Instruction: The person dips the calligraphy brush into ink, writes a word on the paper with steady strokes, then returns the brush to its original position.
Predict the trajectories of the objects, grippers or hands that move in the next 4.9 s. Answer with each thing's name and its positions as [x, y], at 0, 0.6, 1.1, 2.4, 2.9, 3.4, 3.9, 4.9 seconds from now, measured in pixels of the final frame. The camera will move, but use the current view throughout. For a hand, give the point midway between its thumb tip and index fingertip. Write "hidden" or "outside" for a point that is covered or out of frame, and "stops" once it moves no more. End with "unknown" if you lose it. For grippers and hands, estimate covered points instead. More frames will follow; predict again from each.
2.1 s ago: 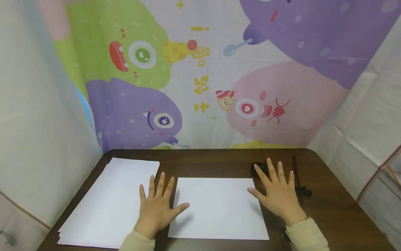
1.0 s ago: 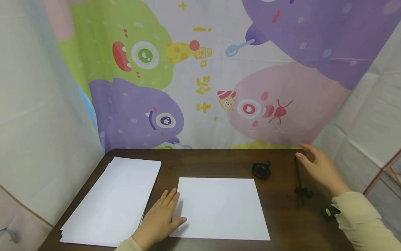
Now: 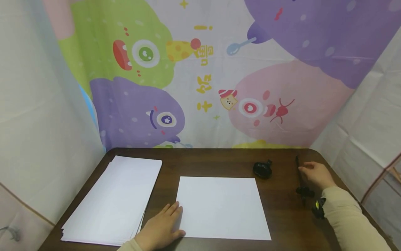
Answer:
dark calligraphy brush: [300, 179] [300, 180] [301, 179] [306, 171] [306, 154] [301, 145] [297, 134] [285, 138]
right hand: [295, 162] [295, 169] [294, 173] [300, 164] [297, 151] [292, 141] [289, 132] [275, 138]

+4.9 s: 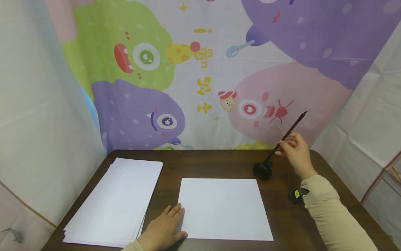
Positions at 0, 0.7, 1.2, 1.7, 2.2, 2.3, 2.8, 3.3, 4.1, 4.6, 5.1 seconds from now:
dark calligraphy brush: [284, 139] [287, 148] [290, 150] [290, 150] [291, 148] [292, 147] [291, 142] [281, 138] [238, 142] [218, 150] [205, 156]
right hand: [275, 139] [277, 148] [282, 149] [282, 149] [284, 147] [285, 146] [284, 141] [272, 138] [232, 143] [215, 149] [202, 156]

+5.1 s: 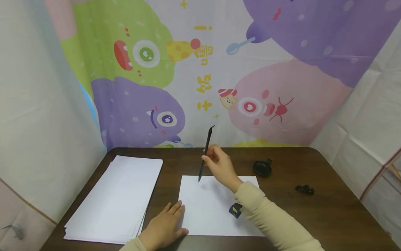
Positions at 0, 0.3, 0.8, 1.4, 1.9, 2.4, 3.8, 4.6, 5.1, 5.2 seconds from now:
dark calligraphy brush: [205, 154] [200, 157] [194, 161] [193, 163] [190, 165] [189, 168] [187, 178] [197, 165] [200, 160] [200, 161]
right hand: [202, 154] [196, 156] [191, 159] [189, 162] [188, 164] [187, 166] [184, 176] [193, 165] [196, 160] [196, 160]

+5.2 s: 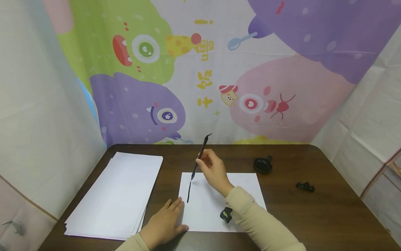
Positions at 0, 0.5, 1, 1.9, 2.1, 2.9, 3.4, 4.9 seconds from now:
dark calligraphy brush: [200, 158] [198, 160] [198, 162] [199, 167] [199, 168] [200, 174] [203, 172] [202, 167]
right hand: [196, 157] [195, 159] [195, 161] [196, 165] [196, 167] [197, 172] [199, 170] [199, 164]

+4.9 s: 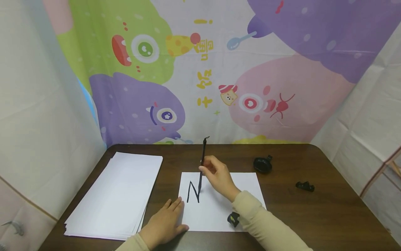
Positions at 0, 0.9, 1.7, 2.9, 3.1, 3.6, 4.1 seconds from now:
dark calligraphy brush: [202, 167] [202, 160] [205, 155] [205, 162] [206, 162] [205, 164] [206, 167]
right hand: [198, 164] [200, 157] [201, 154] [201, 162] [201, 162] [201, 164] [202, 166]

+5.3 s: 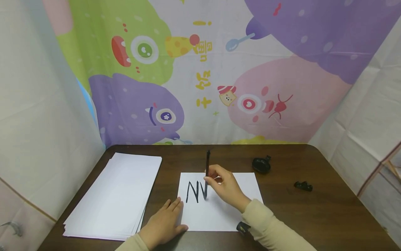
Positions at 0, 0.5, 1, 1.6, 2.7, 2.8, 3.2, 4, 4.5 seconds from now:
dark calligraphy brush: [207, 175] [208, 175] [209, 173] [210, 171] [211, 165] [211, 164] [211, 161] [211, 159] [213, 156]
right hand: [203, 173] [204, 174] [205, 171] [207, 168] [207, 163] [207, 162] [207, 159] [208, 156] [209, 155]

